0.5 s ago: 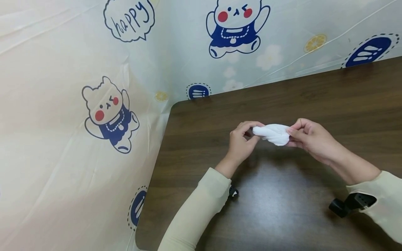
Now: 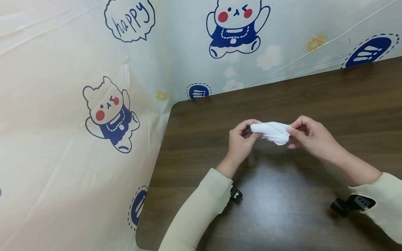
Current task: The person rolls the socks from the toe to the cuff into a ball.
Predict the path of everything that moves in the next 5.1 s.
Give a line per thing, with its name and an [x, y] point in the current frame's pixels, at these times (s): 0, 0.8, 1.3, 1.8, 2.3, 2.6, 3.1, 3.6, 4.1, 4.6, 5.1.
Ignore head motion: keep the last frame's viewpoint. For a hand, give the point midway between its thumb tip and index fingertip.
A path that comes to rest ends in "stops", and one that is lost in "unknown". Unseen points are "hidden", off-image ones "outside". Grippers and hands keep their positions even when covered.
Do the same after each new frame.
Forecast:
left hand: [256, 127] [259, 127] [261, 133] [260, 130] [261, 121] [262, 124] [260, 124] [265, 125] stops
right hand: [283, 131] [284, 138] [290, 131] [285, 139] [280, 142] [277, 145] [283, 145] [284, 142] [281, 140] [272, 132] [272, 135]

